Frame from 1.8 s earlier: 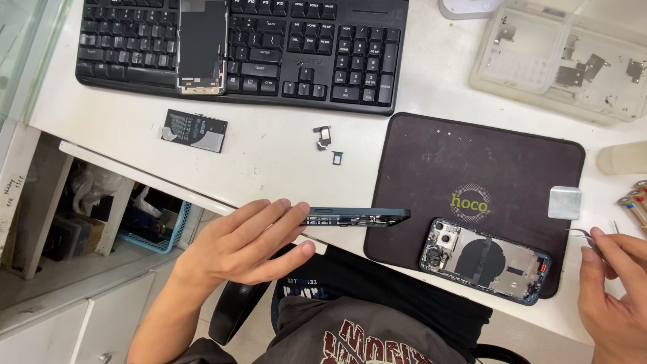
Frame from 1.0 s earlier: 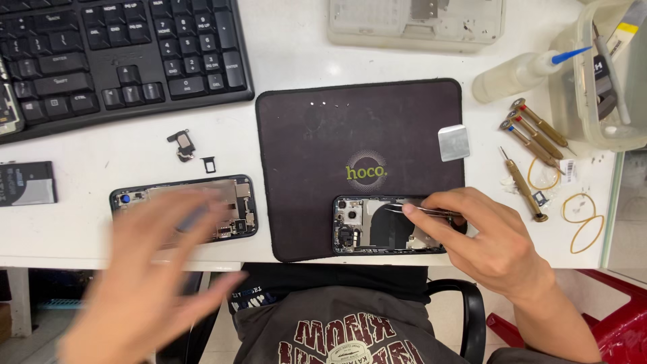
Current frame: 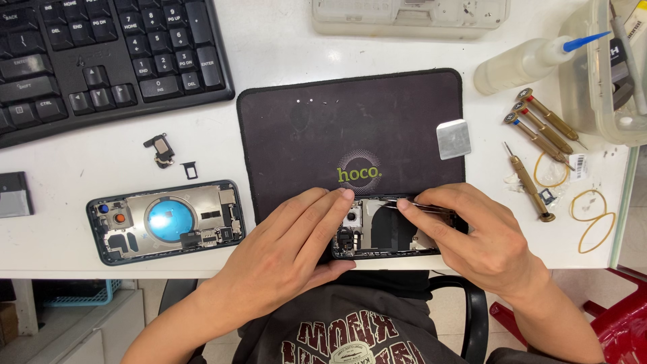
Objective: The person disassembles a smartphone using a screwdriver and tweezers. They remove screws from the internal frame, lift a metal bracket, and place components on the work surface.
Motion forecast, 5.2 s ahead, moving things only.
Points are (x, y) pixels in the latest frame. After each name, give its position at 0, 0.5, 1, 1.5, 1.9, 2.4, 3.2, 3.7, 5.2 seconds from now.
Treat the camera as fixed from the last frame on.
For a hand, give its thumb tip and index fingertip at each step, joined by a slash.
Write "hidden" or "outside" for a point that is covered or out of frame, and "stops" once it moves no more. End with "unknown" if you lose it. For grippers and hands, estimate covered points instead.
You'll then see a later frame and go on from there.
curved metal tweezers: (427, 208) (418, 208) (409, 206) (411, 209) (420, 207) (416, 208) (432, 214) (429, 206) (428, 202)
left hand: (346, 267)/(344, 191) (347, 268)/(346, 193) (344, 271)/(343, 194) (344, 273)/(342, 194) (345, 272)/(343, 192) (347, 270)/(349, 192) (377, 228)/(377, 212) (377, 228)/(377, 213) (374, 244)/(382, 222)
right hand: (422, 217)/(402, 199) (417, 222)/(396, 200) (414, 220)/(394, 201) (418, 226)/(395, 205) (426, 221)/(407, 201) (424, 222)/(406, 203) (430, 212)/(424, 191) (422, 204)/(413, 187) (421, 204)/(416, 181)

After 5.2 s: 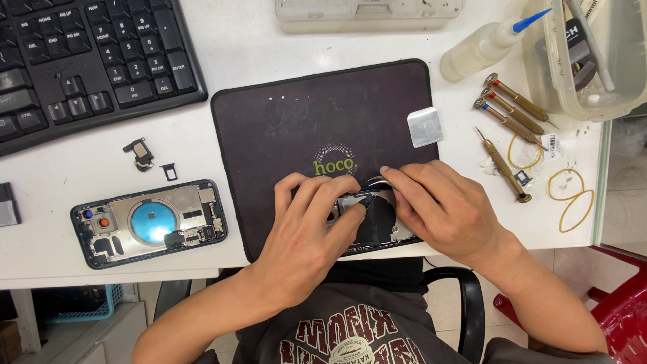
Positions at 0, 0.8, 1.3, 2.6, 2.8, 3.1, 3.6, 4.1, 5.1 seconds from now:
phone frame with black coil: (378, 219) (378, 218) (382, 219) (363, 220) (360, 219) (357, 219) (359, 217) (369, 218) (378, 212)
curved metal tweezers: (404, 187) (406, 185) (417, 200) (418, 206) (420, 209) (418, 216) (457, 209) (378, 59) (492, 185)
thin black bent strip: hidden hidden hidden (390, 203) (392, 201) (394, 203) (373, 140) (351, 72) (347, 49)
left hand: (356, 231)/(361, 209) (355, 234)/(361, 213) (361, 230)/(359, 211) (358, 260)/(349, 188) (360, 260)/(349, 188) (357, 262)/(345, 189) (355, 258)/(352, 184) stops
right hand: (399, 191)/(390, 167) (401, 189)/(390, 164) (401, 200)/(395, 186) (392, 218)/(382, 206) (391, 219)/(383, 210) (386, 226)/(384, 216) (430, 210)/(416, 201) (366, 63)/(352, 57) (484, 186)/(488, 163)

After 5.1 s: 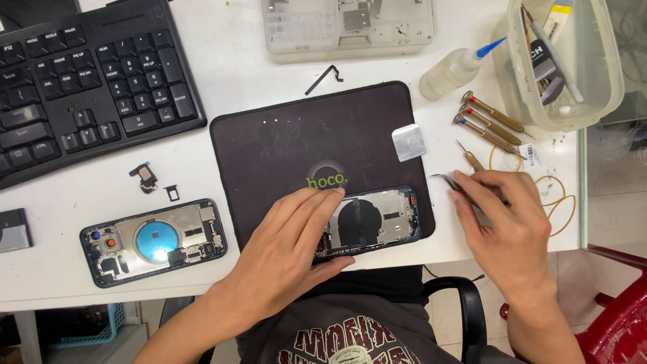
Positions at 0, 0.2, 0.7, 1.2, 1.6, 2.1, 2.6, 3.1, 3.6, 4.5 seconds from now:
phone frame with black coil: (364, 221) (368, 220) (372, 222) (372, 220) (382, 217) (376, 217) (376, 216) (375, 216) stops
brass precision screwdriver: (478, 167) (487, 172) (485, 178) (502, 231) (471, 239) (427, 227) (420, 224) stops
left hand: (346, 263)/(338, 193) (351, 263)/(337, 193) (354, 267)/(339, 194) (351, 263)/(336, 194) (360, 254)/(352, 187) (365, 259)/(348, 187) (365, 258)/(349, 189) (362, 259)/(351, 191) (357, 262)/(348, 198) (357, 260)/(348, 197)
right hand: (459, 194)/(461, 173) (488, 180)/(495, 163) (485, 183)/(496, 168) (495, 219)/(514, 213) (468, 225)/(488, 222) (430, 234)/(433, 233) (426, 232)/(423, 230) (405, 238)/(414, 219) (425, 230)/(416, 207) (425, 238)/(401, 209)

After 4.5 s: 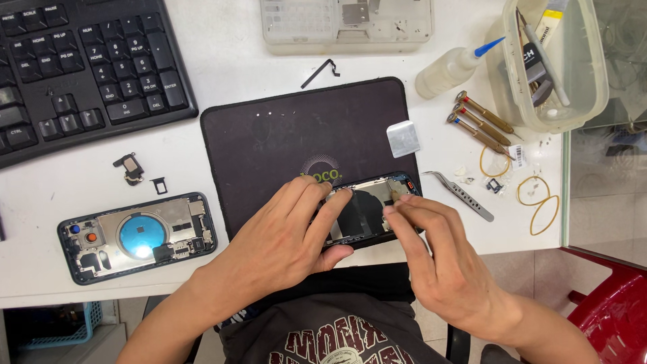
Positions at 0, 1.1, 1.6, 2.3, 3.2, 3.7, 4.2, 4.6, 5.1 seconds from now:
brass precision screwdriver: (408, 215) (409, 213) (418, 214) (418, 174) (447, 188) (404, 231) (398, 230) stops
left hand: (350, 255)/(342, 191) (349, 252)/(338, 188) (348, 256)/(337, 189) (339, 265)/(333, 195) (342, 260)/(328, 191) (345, 257)/(332, 189) stops
right hand: (417, 232)/(395, 203) (414, 225)/(402, 196) (424, 227)/(421, 195) (413, 178)/(410, 161) (437, 187)/(444, 170) (408, 245)/(409, 246) (399, 237)/(393, 239) (400, 239)/(395, 240) (389, 246)/(386, 240)

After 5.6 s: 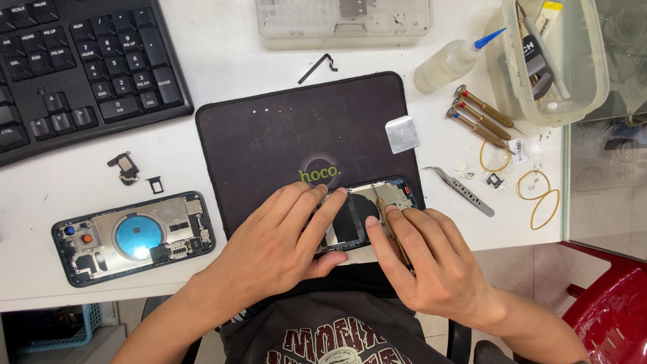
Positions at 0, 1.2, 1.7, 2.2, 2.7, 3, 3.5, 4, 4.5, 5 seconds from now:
brass precision screwdriver: (393, 229) (391, 225) (395, 228) (395, 230) (396, 227) (423, 202) (375, 160) (378, 159) (408, 183) (375, 146)
tiny silver screw: hidden hidden hidden hidden hidden (374, 174) (327, 144) stops
left hand: (345, 261)/(335, 191) (341, 262)/(334, 192) (340, 261)/(333, 191) (339, 263)/(332, 193) (341, 262)/(331, 193) (336, 265)/(328, 198) stops
right hand: (390, 238)/(377, 217) (391, 244)/(372, 216) (397, 245)/(372, 216) (397, 250)/(370, 217) (402, 243)/(383, 212) (427, 208)/(423, 192) (370, 178)/(334, 148) (377, 173)/(340, 144) (396, 186)/(394, 171) (386, 163)/(339, 141)

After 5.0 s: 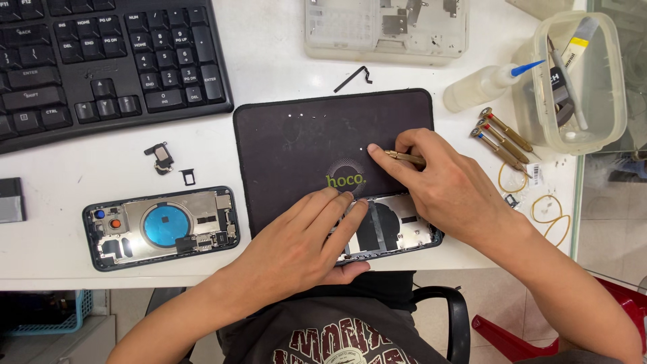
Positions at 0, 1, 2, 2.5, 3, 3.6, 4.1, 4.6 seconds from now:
brass precision screwdriver: (406, 158) (439, 243) (399, 241) (396, 244) (387, 242) (392, 242) (397, 248) (394, 248)
right hand: (414, 175)/(372, 150) (431, 242)/(448, 233) (399, 249)/(397, 248) (377, 259)/(383, 238) (377, 260)/(367, 243) (386, 259)/(373, 236) (391, 255)/(376, 233) (383, 269)/(371, 239)

